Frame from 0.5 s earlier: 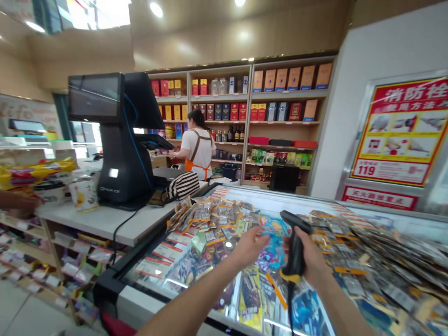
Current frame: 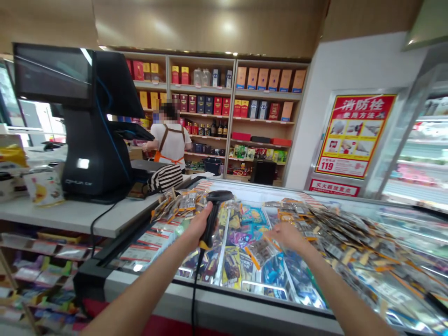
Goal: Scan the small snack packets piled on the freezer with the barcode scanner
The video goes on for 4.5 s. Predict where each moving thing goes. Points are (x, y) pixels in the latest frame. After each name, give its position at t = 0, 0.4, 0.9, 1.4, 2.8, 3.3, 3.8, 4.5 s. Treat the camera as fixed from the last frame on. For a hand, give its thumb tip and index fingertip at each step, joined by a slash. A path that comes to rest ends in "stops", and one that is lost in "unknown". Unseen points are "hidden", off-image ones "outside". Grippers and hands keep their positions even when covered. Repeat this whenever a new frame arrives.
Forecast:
black and yellow barcode scanner: (212, 215) (200, 194) (218, 211) (220, 215) (180, 223) (197, 221) (208, 224) (211, 228)
clear snack packet with orange ends: (262, 251) (256, 247) (255, 247) (266, 207) (227, 211) (227, 211) hidden hidden
clear snack packet with orange ends: hidden hidden hidden hidden hidden (285, 219) (285, 213) (269, 214)
left hand: (211, 203)/(219, 217) (200, 183)/(207, 195) (219, 200)/(225, 208) (222, 205)/(228, 215) (187, 213)/(189, 222) (203, 209)/(205, 223) (212, 211)/(218, 221) (216, 216)/(222, 225)
right hand: (263, 233)/(274, 241) (266, 247)/(270, 246) (267, 250)/(258, 238) (272, 215)/(273, 215) (244, 210)/(245, 207) (287, 227)/(286, 224) (287, 217)/(283, 214) (271, 219)/(269, 213)

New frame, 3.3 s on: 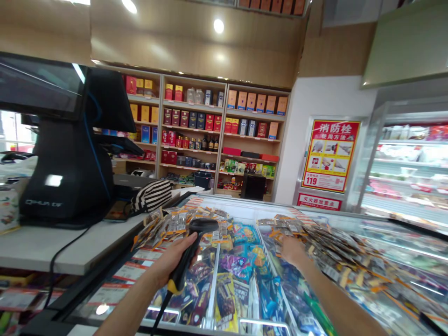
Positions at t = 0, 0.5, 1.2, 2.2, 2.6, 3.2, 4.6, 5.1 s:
black and yellow barcode scanner: (190, 249) (203, 253) (207, 258) (205, 251) (171, 249) (159, 251) (193, 264) (206, 263)
clear snack packet with orange ends: (280, 239) (280, 232) (265, 234) (267, 232) (249, 233) (225, 234) hidden hidden
left hand: (197, 235)/(199, 251) (208, 237)/(214, 248) (213, 243)/(219, 254) (209, 237)/(219, 247) (180, 233)/(185, 244) (168, 236)/(170, 246) (199, 243)/(209, 255) (215, 241)/(224, 256)
right hand: (283, 248)/(282, 244) (283, 238)/(279, 234) (267, 241)/(265, 233) (272, 238)/(269, 231) unknown

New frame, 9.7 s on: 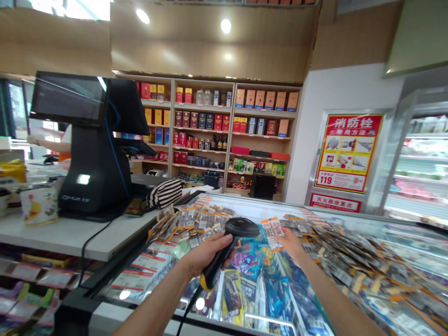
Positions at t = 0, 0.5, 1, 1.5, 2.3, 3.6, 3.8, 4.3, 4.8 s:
black and yellow barcode scanner: (224, 248) (189, 245) (189, 250) (209, 250) (197, 256) (218, 252) (207, 246) (178, 246) (176, 253)
clear snack packet with orange ends: (273, 232) (242, 236) (231, 233) hidden hidden hidden hidden hidden hidden
clear snack packet with orange ends: hidden hidden hidden (296, 250) (255, 245) (268, 231) (267, 232) (237, 233) (232, 233)
left hand: (231, 235)/(234, 247) (197, 230)/(200, 243) (196, 235)/(199, 250) (217, 235)/(220, 247) (204, 238)/(208, 252) (226, 239)/(228, 250) (215, 234)/(218, 247) (184, 232)/(188, 247) (184, 239)/(189, 252)
right hand: (275, 236)/(275, 231) (250, 234)/(249, 228) (241, 228)/(247, 224) (298, 250)/(302, 247) (261, 248)/(263, 247) (272, 232)/(276, 230) (271, 232)/(274, 231) (242, 231)/(245, 226) (247, 236)/(250, 229)

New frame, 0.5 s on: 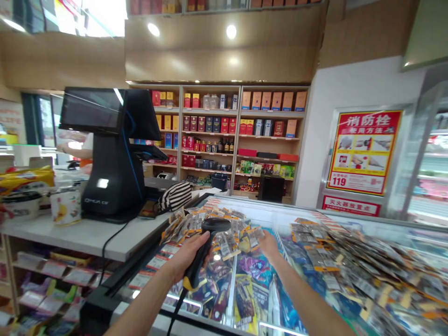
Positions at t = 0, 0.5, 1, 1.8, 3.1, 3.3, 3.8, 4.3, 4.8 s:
black and yellow barcode scanner: (203, 247) (203, 253) (223, 253) (211, 259) (232, 255) (221, 249) (192, 248) (190, 255) (214, 262)
clear snack packet with orange ends: (253, 239) (242, 236) hidden hidden hidden hidden hidden hidden hidden
clear snack packet with orange ends: hidden hidden (312, 256) (267, 249) (281, 235) (279, 236) (248, 236) (243, 236) hidden
left hand: (210, 233)/(213, 246) (209, 238)/(212, 252) (230, 238)/(234, 251) (217, 241)/(221, 255) (239, 243)/(242, 253) (228, 237)/(231, 251) (198, 234)/(202, 249) (198, 241)/(203, 254) (220, 246)/(224, 263)
right hand: (261, 237)/(260, 231) (252, 231)/(258, 227) (313, 256)/(317, 253) (273, 253)/(276, 252) (285, 236)/(289, 234) (283, 236)/(287, 235) (254, 234)/(256, 229) (258, 239)/(262, 232) (328, 271)/(337, 273)

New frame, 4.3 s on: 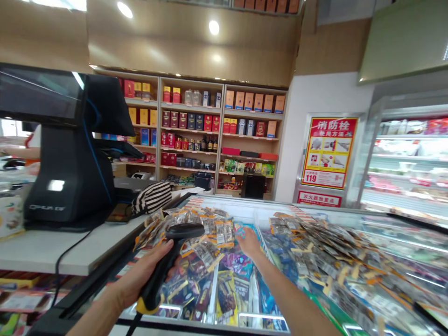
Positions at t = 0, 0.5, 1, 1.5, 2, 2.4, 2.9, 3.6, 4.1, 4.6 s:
black and yellow barcode scanner: (167, 259) (193, 263) (185, 270) (207, 264) (207, 259) (193, 256) (182, 253) (177, 251) (195, 252) (199, 252)
clear snack packet with orange ends: hidden (309, 268) (256, 237) (252, 234) (254, 232) (248, 232) (241, 233) (225, 232) hidden hidden
left hand: (176, 243)/(181, 256) (199, 245)/(203, 263) (193, 250)/(199, 264) (212, 246)/(218, 260) (215, 246)/(218, 258) (200, 243)/(203, 256) (189, 240)/(192, 254) (184, 239)/(186, 253) (202, 237)/(207, 247) (206, 235)/(211, 247)
right hand: (240, 236)/(243, 229) (300, 258)/(307, 259) (263, 231)/(260, 231) (258, 227)/(255, 226) (259, 225)/(256, 226) (255, 225)/(252, 226) (248, 225)/(245, 227) (273, 221)/(274, 217) (284, 236)/(282, 232) (283, 239)/(286, 227)

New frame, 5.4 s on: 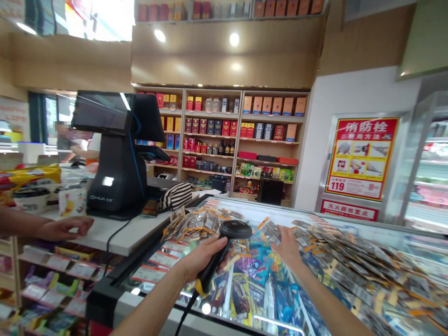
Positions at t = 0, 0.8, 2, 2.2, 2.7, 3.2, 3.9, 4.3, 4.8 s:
black and yellow barcode scanner: (220, 249) (199, 245) (210, 253) (204, 247) (182, 242) (205, 238) (199, 245) (212, 248) (217, 248)
clear snack packet with orange ends: hidden hidden (263, 226) (261, 227) (230, 219) hidden hidden hidden hidden
clear snack packet with orange ends: hidden hidden hidden hidden hidden (293, 239) (284, 248) (264, 231) (264, 228)
left hand: (227, 238)/(229, 250) (205, 233)/(207, 247) (217, 238)/(220, 252) (211, 234)/(214, 249) (191, 230)/(194, 241) (210, 228)/(212, 242) (208, 233)/(208, 246) (220, 235)/(223, 249) (224, 238)/(224, 252)
right hand: (275, 241)/(277, 226) (268, 230)/(271, 227) (268, 236)/(269, 217) (264, 235)/(267, 218) (231, 223)/(239, 215) (295, 240)/(295, 240) (290, 255)/(292, 253) (271, 238)/(273, 233) (269, 234)/(271, 228)

